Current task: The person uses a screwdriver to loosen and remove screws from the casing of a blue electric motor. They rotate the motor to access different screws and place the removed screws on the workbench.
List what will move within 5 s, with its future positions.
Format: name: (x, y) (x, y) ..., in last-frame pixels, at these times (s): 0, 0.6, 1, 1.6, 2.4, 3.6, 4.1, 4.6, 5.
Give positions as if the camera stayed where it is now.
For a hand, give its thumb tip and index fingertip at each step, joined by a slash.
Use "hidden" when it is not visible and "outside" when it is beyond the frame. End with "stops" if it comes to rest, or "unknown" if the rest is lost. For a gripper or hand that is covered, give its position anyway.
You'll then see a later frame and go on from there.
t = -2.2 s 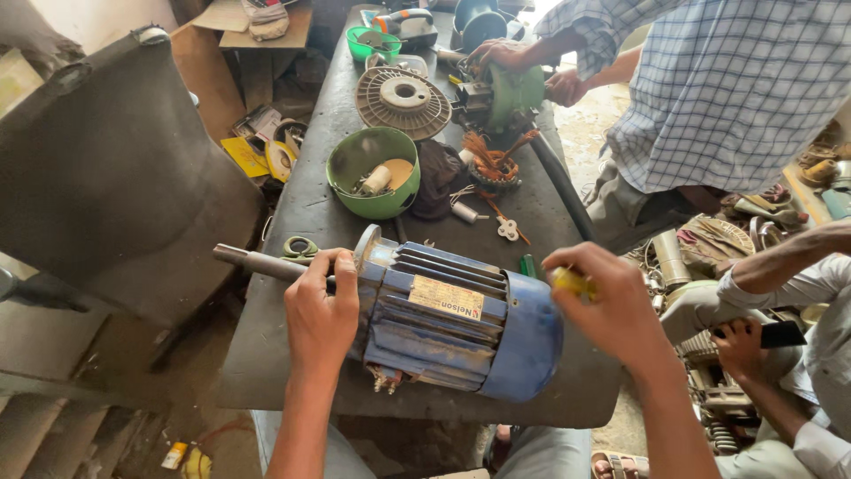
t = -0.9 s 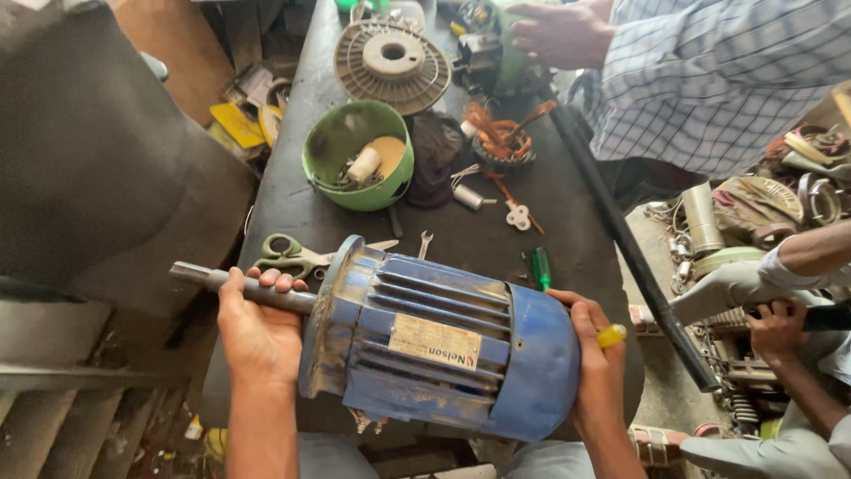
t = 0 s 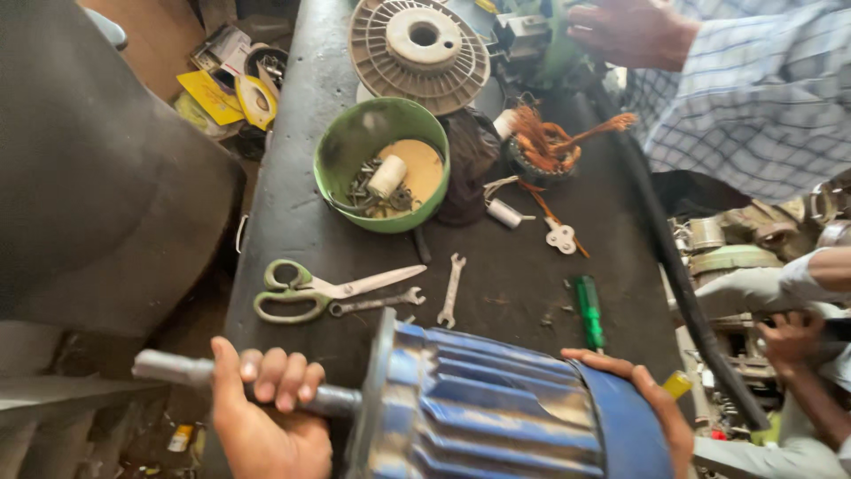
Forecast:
blue electric motor: (499, 415) (497, 377) (470, 397) (469, 373) (471, 388) (469, 408) (473, 410) (471, 388) (472, 387)
small yellow screwdriver: (675, 386) (656, 301) (683, 437) (655, 305) (683, 358) (642, 374) (646, 411) (669, 275) (600, 246)
left hand: (204, 345)/(242, 378) (197, 385)/(233, 410) (215, 304)/(232, 342) (200, 345)/(215, 380) (221, 304)/(236, 337) (504, 340)/(470, 309) (567, 338)/(488, 314) (545, 333)/(484, 300) (541, 325)/(483, 298)
right hand: (645, 378)/(589, 361) (622, 306)/(571, 307) (632, 407)/(579, 380) (608, 306)/(558, 304) (630, 344)/(574, 324) (608, 362)/(585, 332) (616, 375)/(592, 344) (713, 241)/(669, 217) (626, 206)/(609, 185)

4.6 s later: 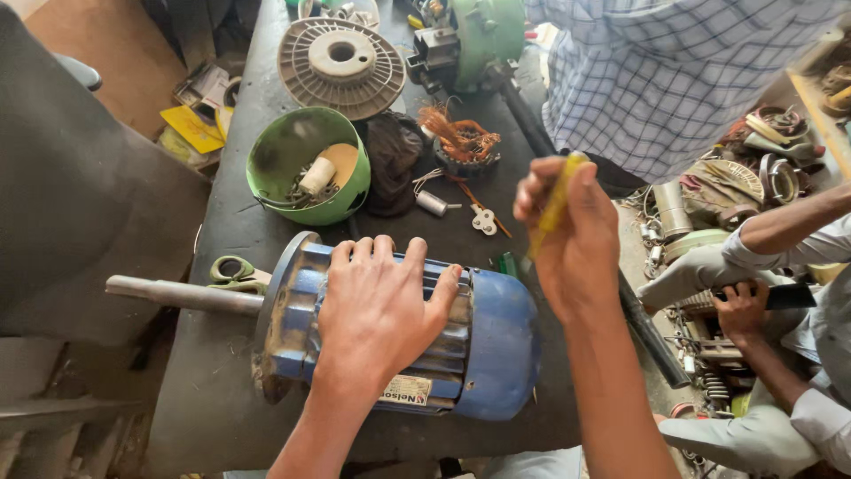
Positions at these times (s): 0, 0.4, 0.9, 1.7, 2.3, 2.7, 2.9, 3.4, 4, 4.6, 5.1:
small yellow screwdriver: (551, 213) (496, 194) (488, 208) (491, 217) (492, 223) (488, 226) (482, 238) (483, 247) (483, 252) (480, 240) (495, 240)
left hand: (456, 272)/(411, 255) (451, 265)/(410, 253) (443, 265)/(406, 260) (440, 267)/(406, 254) (438, 266)/(404, 253) (437, 272)/(404, 259) (436, 271)/(403, 259) (434, 267)/(402, 262) (431, 269)/(400, 259) (432, 259)/(406, 259) (428, 273)/(400, 263)
right hand: (573, 177)/(546, 166) (510, 160)/(499, 146) (485, 172)/(484, 165) (488, 167)/(491, 158) (493, 173)/(491, 164) (493, 160)/(484, 172) (494, 158)/(483, 170) (509, 157)/(518, 185) (513, 154)/(508, 183) (496, 148)/(508, 183) (484, 201)/(482, 199)

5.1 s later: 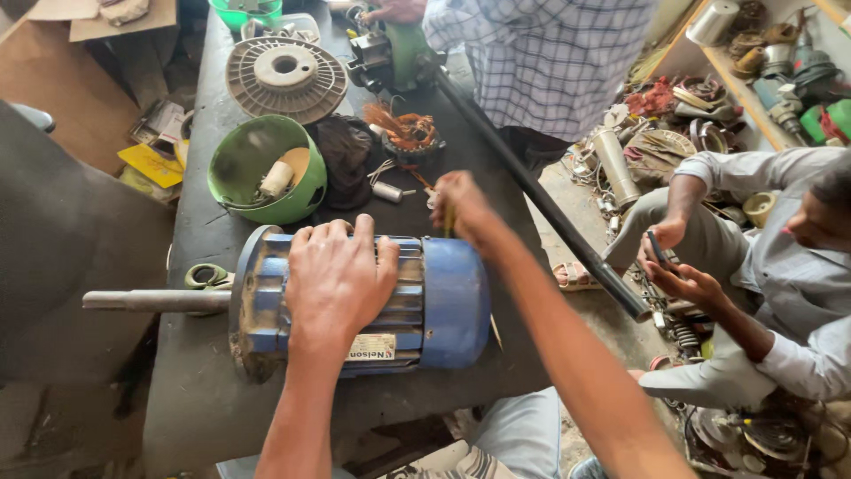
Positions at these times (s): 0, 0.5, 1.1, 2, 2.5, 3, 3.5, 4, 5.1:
blue electric motor: (362, 302) (368, 319) (367, 302) (363, 291) (365, 292) (366, 291) (365, 290) (364, 293) (358, 289)
small yellow screwdriver: (449, 216) (429, 221) (406, 227) stops
large green-handled screwdriver: hidden (478, 247) (522, 137) (456, 97) (451, 99) (446, 97) (441, 110) (447, 113) (417, 108)
left hand: (386, 239)/(363, 237) (399, 244)/(383, 239) (418, 240)/(386, 250) (414, 231)/(382, 249) (413, 231)/(382, 248) (412, 230)/(389, 241) (422, 232)/(412, 247) stops
right hand: (438, 185)/(438, 185) (461, 251)/(478, 232) (590, 64)/(540, 85) (495, 24)/(467, 77) (480, 31)/(453, 74) (459, 38)/(443, 73) (458, 39)/(439, 63) (466, 53)/(449, 60) (419, 50)/(413, 65)

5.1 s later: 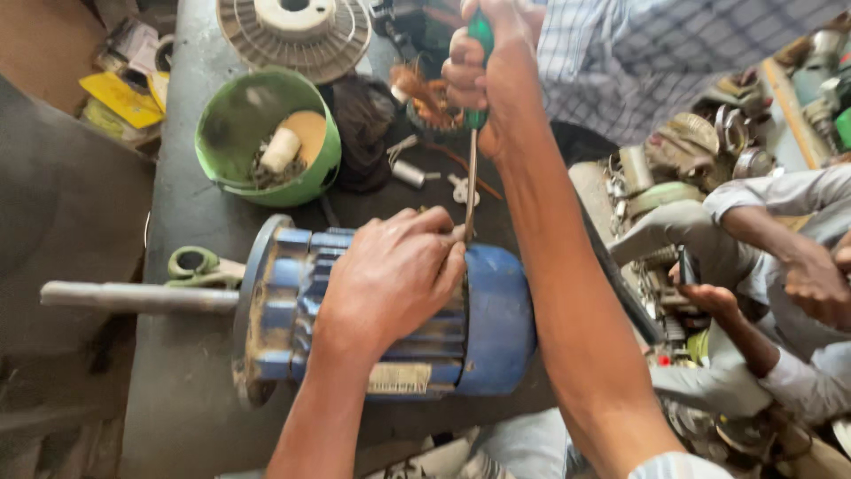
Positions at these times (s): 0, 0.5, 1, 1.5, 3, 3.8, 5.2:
small yellow screwdriver: (433, 222) (433, 222) (433, 222) (433, 222) hidden hidden (491, 171)
large green-handled screwdriver: (477, 90) (490, 141) (496, 145) (501, 98) (581, 260) hidden hidden
left hand: (464, 250)/(445, 265) (463, 251)/(448, 257) (461, 253)/(449, 255) (461, 247)/(454, 249) (458, 256)/(429, 265) (438, 225)/(433, 203) (454, 251)/(453, 233)
right hand: (481, 7)/(469, 27) (520, 12)/(497, 27) (539, 8)/(509, 26) (522, 10)/(505, 35) (637, 258)/(630, 251) (421, 230)/(424, 209) (481, 164)/(509, 117)

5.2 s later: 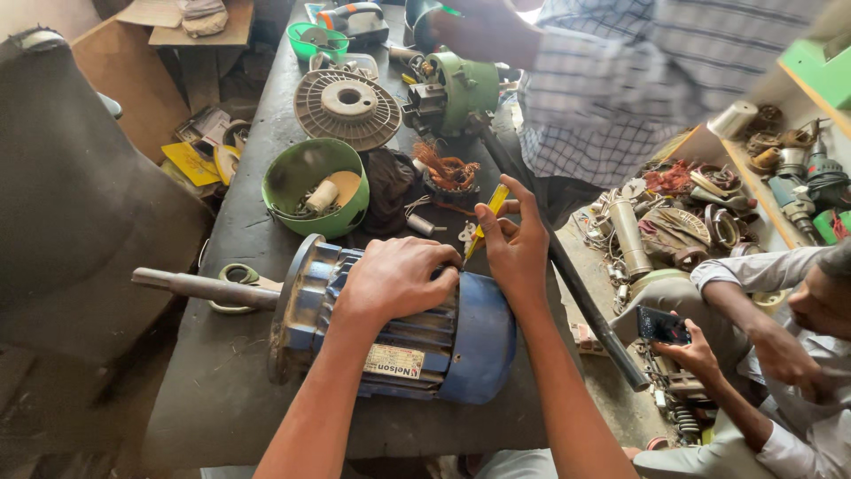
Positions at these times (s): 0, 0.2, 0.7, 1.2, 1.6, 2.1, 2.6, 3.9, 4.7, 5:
small yellow screwdriver: (487, 217) (482, 219) (475, 221) (466, 213) (478, 214) (474, 212) (469, 210) (468, 208) (472, 206) (477, 207)
left hand: (452, 274)/(453, 263) (452, 275)/(452, 262) (455, 278)/(454, 270) (462, 266)/(455, 257) (462, 267)/(461, 256) (464, 268)/(460, 258) stops
right hand: (479, 210)/(502, 177) (476, 211)/(495, 178) (477, 202)/(484, 174) (468, 192)/(459, 164) (477, 187)/(480, 167) (480, 185)/(472, 166) (477, 183)/(468, 166) (465, 193)/(466, 162) (468, 189)/(471, 163) (468, 186)/(476, 164)

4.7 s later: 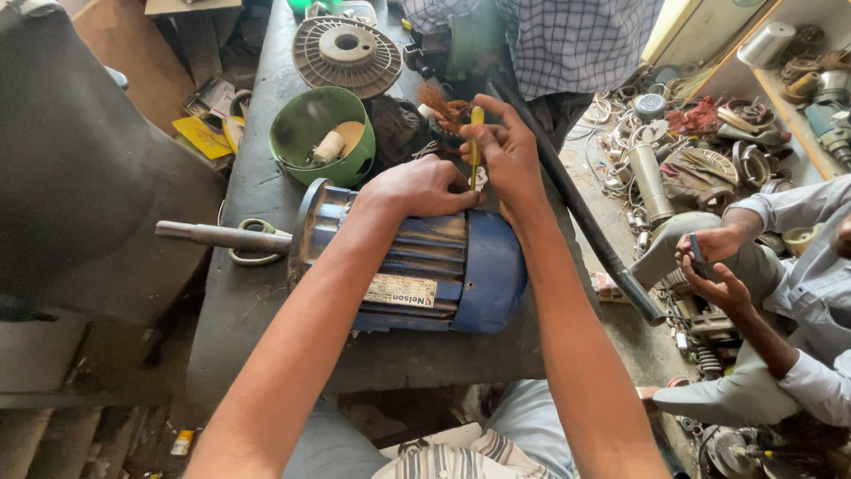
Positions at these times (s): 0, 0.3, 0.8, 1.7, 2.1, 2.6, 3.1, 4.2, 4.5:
small yellow screwdriver: (476, 144) (481, 144) (481, 148) (562, 217) (548, 211) stops
left hand: (478, 198)/(460, 201) (476, 202)/(465, 197) (448, 185)/(453, 188) (463, 206)/(471, 202) (478, 205)/(458, 202) stops
right hand: (470, 128)/(473, 102) (470, 125)/(477, 103) (482, 121)/(486, 102) (569, 204)/(576, 185) (548, 216)/(557, 192) stops

